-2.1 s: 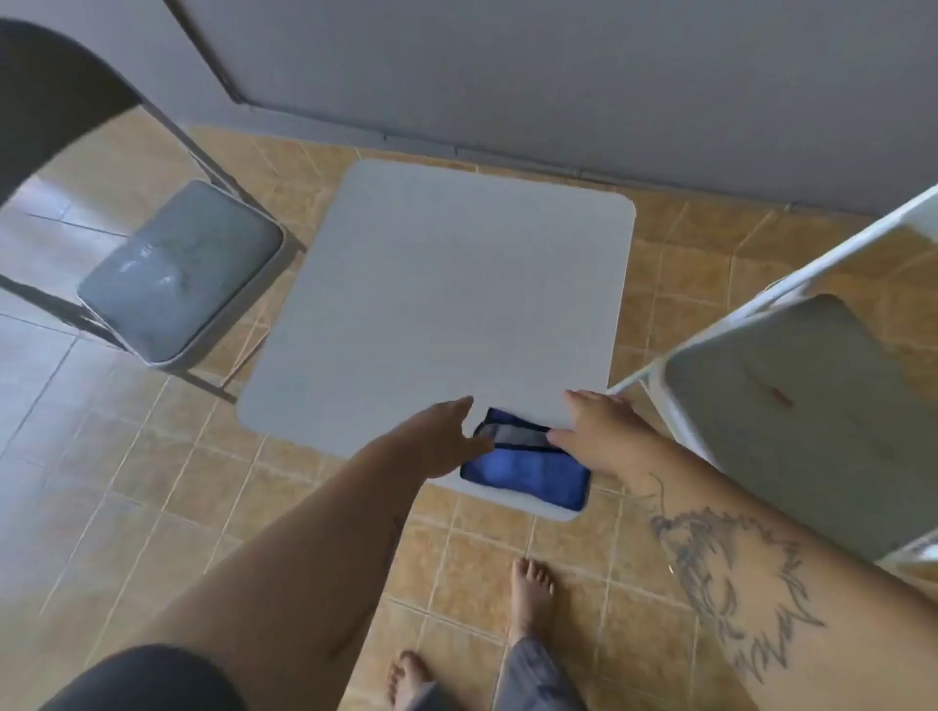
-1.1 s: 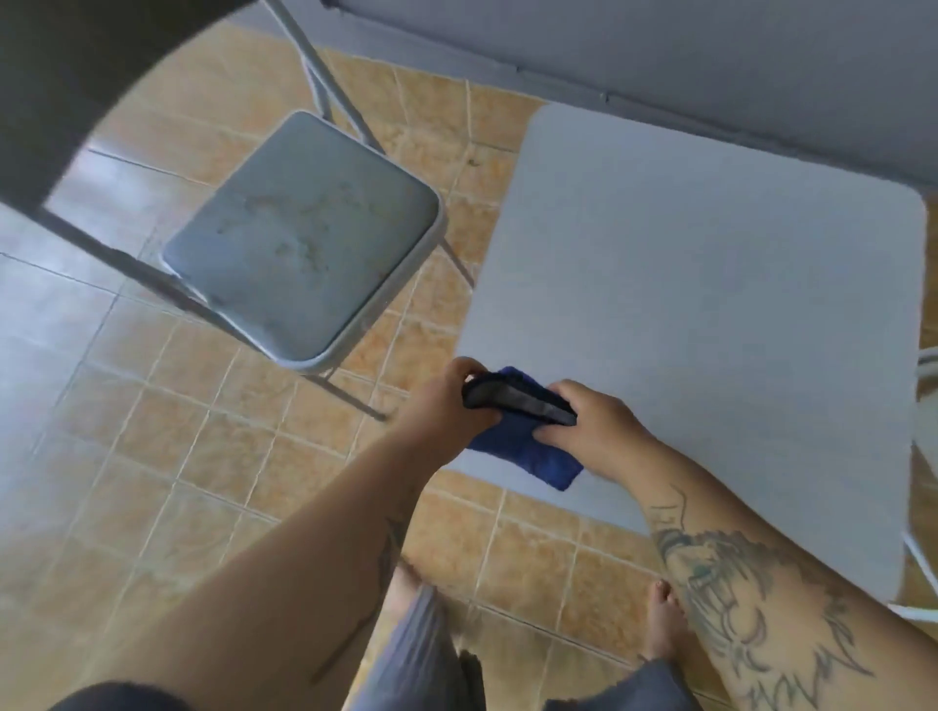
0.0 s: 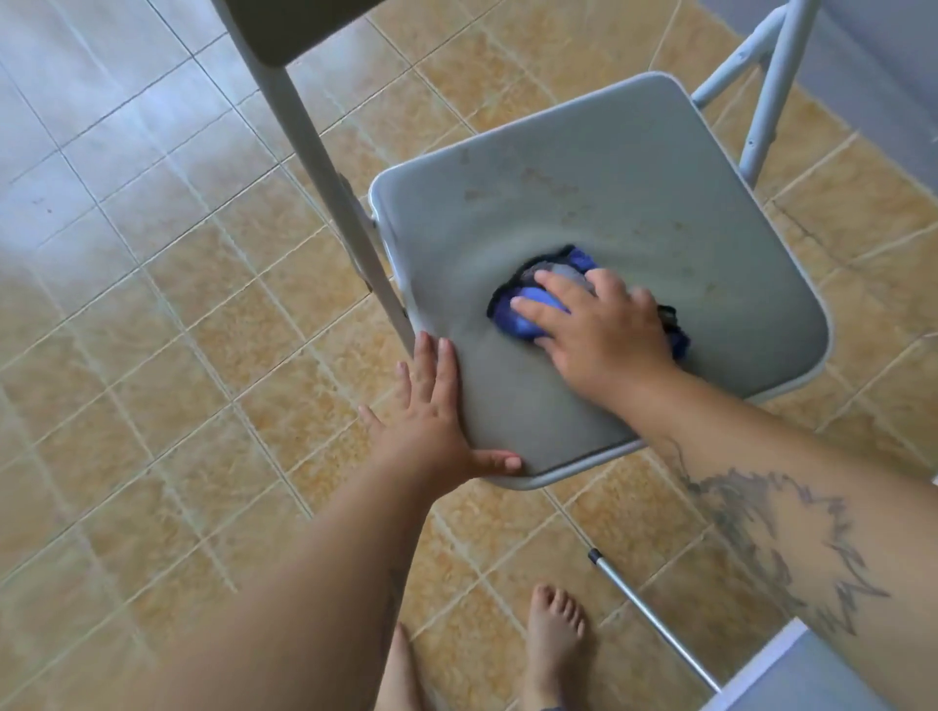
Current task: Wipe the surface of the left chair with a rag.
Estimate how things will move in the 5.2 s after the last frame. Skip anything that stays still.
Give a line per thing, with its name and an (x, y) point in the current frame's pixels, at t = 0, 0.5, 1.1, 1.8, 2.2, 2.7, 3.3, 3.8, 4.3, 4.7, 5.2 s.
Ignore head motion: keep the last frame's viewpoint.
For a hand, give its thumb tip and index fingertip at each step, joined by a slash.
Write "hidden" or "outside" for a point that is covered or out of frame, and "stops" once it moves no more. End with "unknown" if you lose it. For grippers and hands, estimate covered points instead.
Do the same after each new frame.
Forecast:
blue and gray rag: (572, 305) (499, 400) (626, 334) (647, 131) (537, 135) (441, 163) (491, 289) (575, 263) (699, 263) (730, 278) (699, 311)
left hand: (528, 461)/(441, 334) (507, 451)/(381, 390) (519, 394)/(462, 254) (514, 399)/(475, 254) (513, 398)/(477, 254) (511, 403)/(478, 258) (509, 457)/(450, 375) (507, 462)/(474, 305) stops
right hand: (545, 343)/(530, 301) (494, 459)/(465, 421) (601, 378)/(588, 337) (619, 123)/(625, 101) (523, 163)/(503, 159) (420, 176)/(392, 182) (482, 326)/(443, 328) (554, 296)/(529, 282) (644, 283)/(632, 268) (724, 309)/(708, 270) (700, 341)/(671, 304)

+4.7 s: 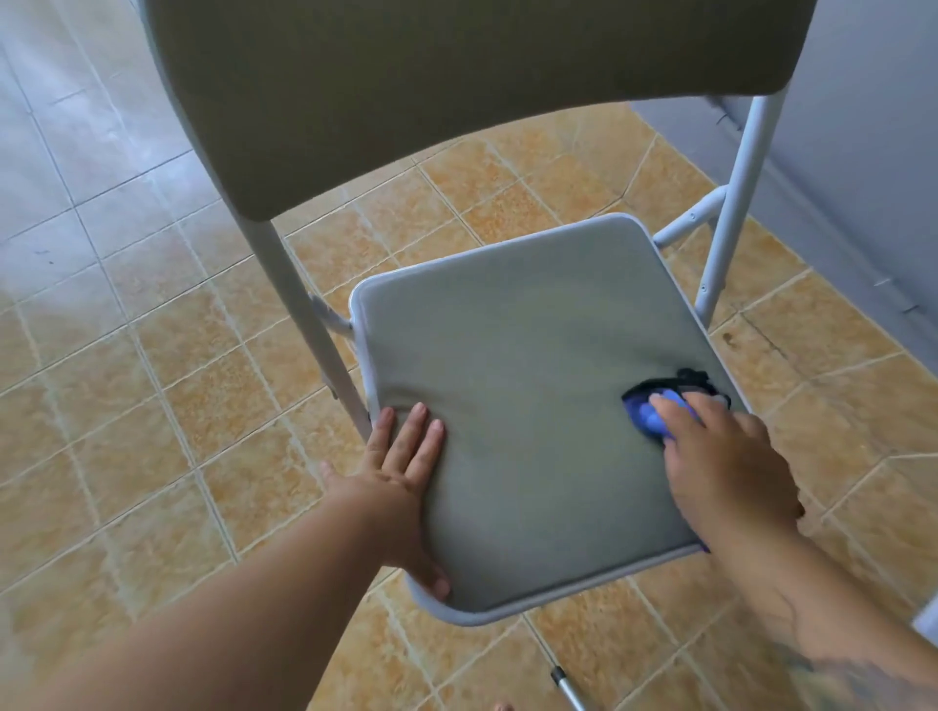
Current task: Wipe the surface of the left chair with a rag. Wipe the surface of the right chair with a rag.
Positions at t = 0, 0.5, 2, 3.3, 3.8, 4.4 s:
blue and gray rag: (680, 418) (651, 447) hidden outside outside hidden
right hand: (676, 444)/(662, 404) (653, 475)/(626, 434) unknown

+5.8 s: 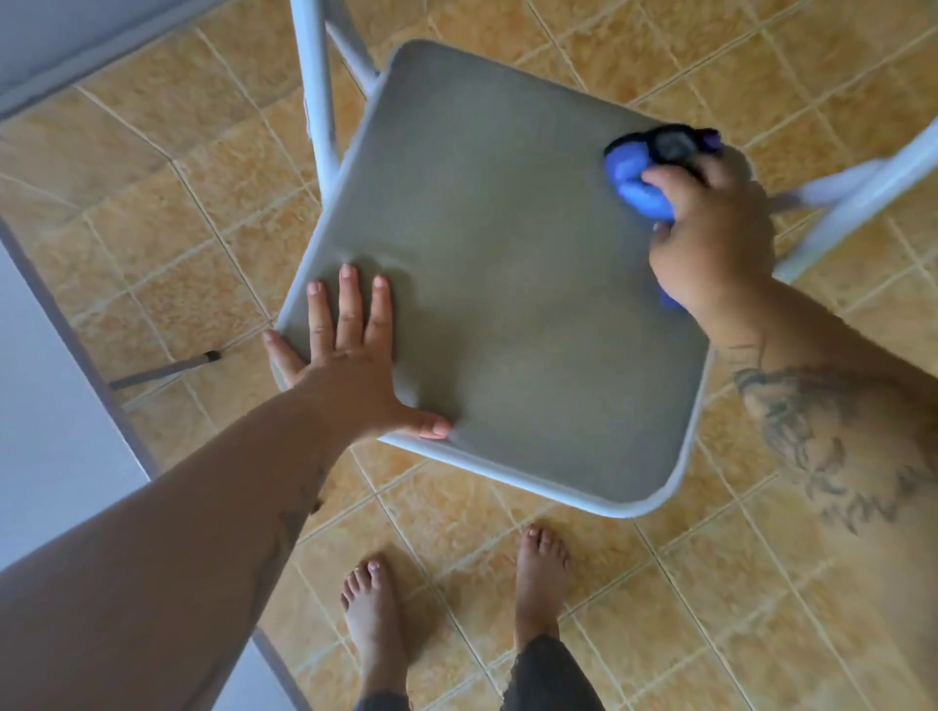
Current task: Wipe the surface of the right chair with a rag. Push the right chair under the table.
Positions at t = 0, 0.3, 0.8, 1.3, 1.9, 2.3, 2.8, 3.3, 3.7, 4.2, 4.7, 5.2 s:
blue and gray rag: (660, 183) (525, 438) (374, 316) (409, 219) (500, 383) (473, 410) outside outside outside outside stops
left hand: (456, 430)/(379, 271) (433, 431)/(335, 286) (390, 419)/(272, 291) (386, 429)/(277, 292) (483, 393)/(448, 282) (450, 439)/(415, 412) outside outside outside unknown
right hand: (664, 229)/(643, 178) (567, 480)/(513, 460) (376, 387)/(357, 330) (419, 264)/(393, 217) (519, 393)/(543, 343) (489, 416)/(521, 381) outside/(126, 669) outside outside unknown

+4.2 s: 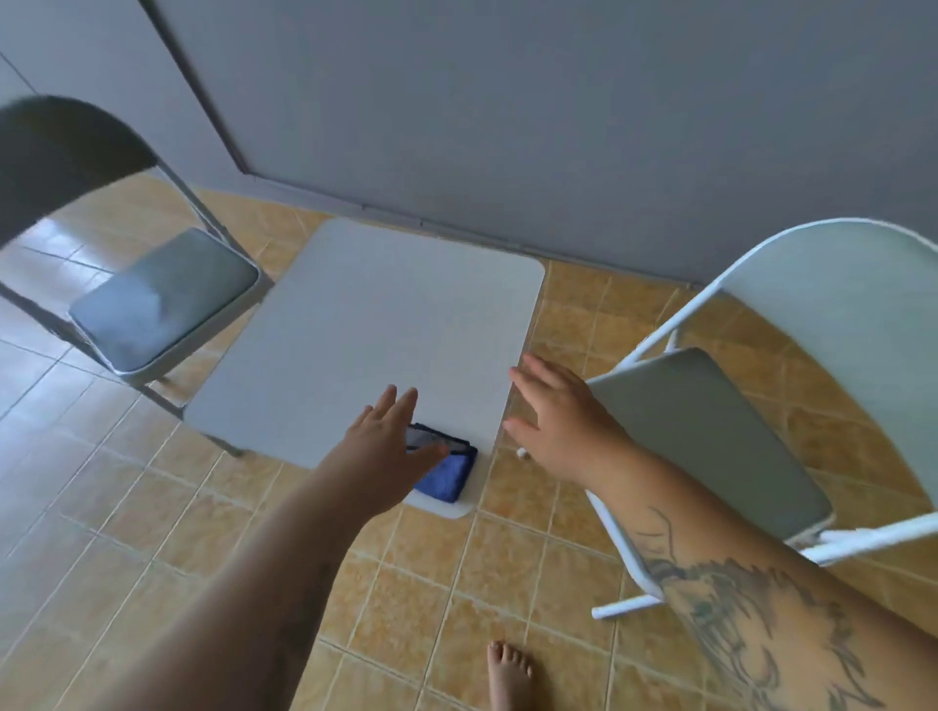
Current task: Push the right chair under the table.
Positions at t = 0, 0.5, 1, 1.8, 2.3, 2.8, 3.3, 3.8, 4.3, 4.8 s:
white-framed folding chair: (747, 432) (747, 432) (747, 432) (652, 404) (605, 400) (585, 406) stops
left hand: (445, 441)/(412, 382) (753, 368)/(711, 324) outside (919, 424)/(850, 349) (796, 431)/(753, 375) (659, 508)/(596, 469) outside outside outside outside
right hand: (506, 413)/(513, 362) (849, 305)/(814, 254) outside/(890, 268) (872, 344)/(801, 322) (796, 349)/(741, 324) (714, 368)/(653, 327) (138, 540)/(155, 460) outside outside outside

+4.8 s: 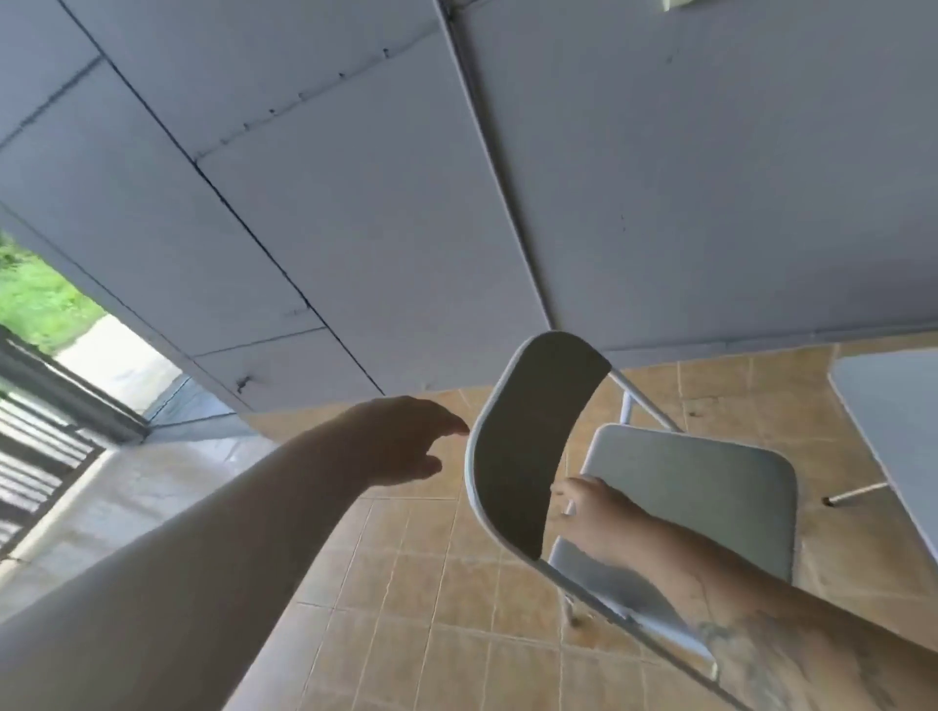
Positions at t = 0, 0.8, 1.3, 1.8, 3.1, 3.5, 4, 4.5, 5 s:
gray folding chair: (630, 498) (630, 498) (618, 493) (627, 473) (763, 462) (767, 463) (782, 483) (780, 477) (777, 473)
left hand: (441, 453)/(471, 416) (522, 349)/(555, 368) (509, 362)/(550, 372) (503, 362)/(520, 367) (668, 312)/(672, 313) (668, 320)/(700, 310) (671, 323)/(698, 333) (668, 321)/(695, 329) (698, 322)/(705, 318)
right hand: (546, 512)/(550, 481) (555, 445)/(581, 441) (482, 421)/(507, 438) (499, 454)/(525, 428) (681, 458)/(689, 453) (668, 424)/(749, 453) (746, 500)/(758, 528) (733, 493)/(747, 524) (662, 440)/(716, 451)

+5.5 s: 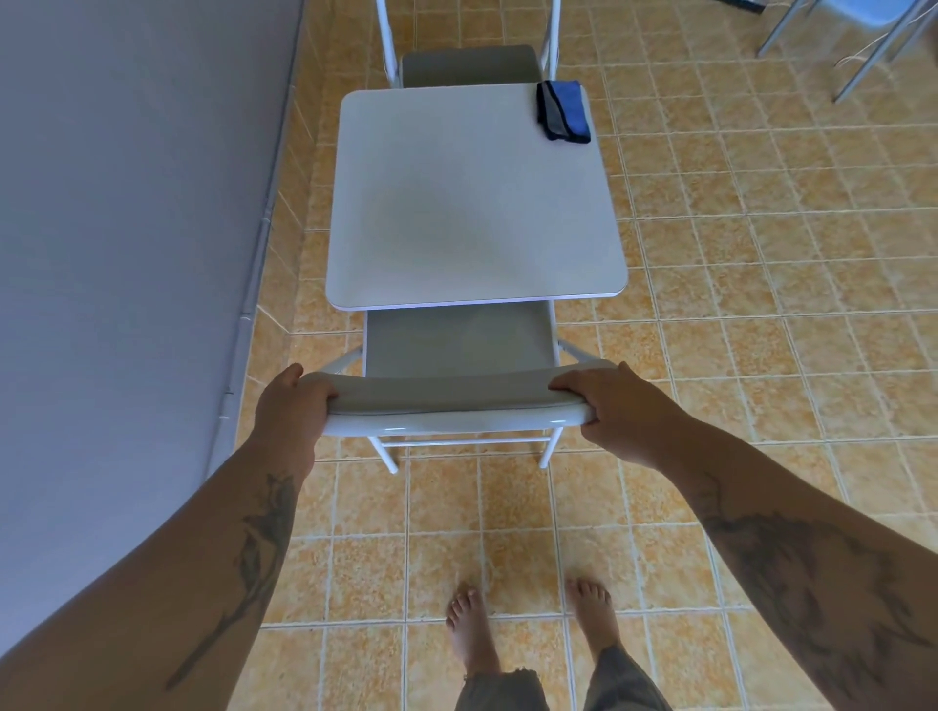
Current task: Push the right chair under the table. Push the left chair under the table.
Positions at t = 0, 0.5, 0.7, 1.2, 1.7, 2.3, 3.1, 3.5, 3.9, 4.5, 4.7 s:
white-framed folding chair: (471, 56) (471, 56) (471, 56) (471, 56) (471, 56) (471, 56) (471, 56) (471, 56) (471, 56) (467, 59) (467, 78)
left hand: (323, 383)/(302, 359) (322, 387)/(330, 390) (377, 406)/(376, 391) (627, 281)/(612, 285) (726, 28)/(688, 41) outside outside outside outside outside outside
right hand: (588, 410)/(545, 386) (592, 410)/(551, 388) (587, 425)/(567, 413) (756, 276)/(721, 245) outside outside outside outside outside outside outside

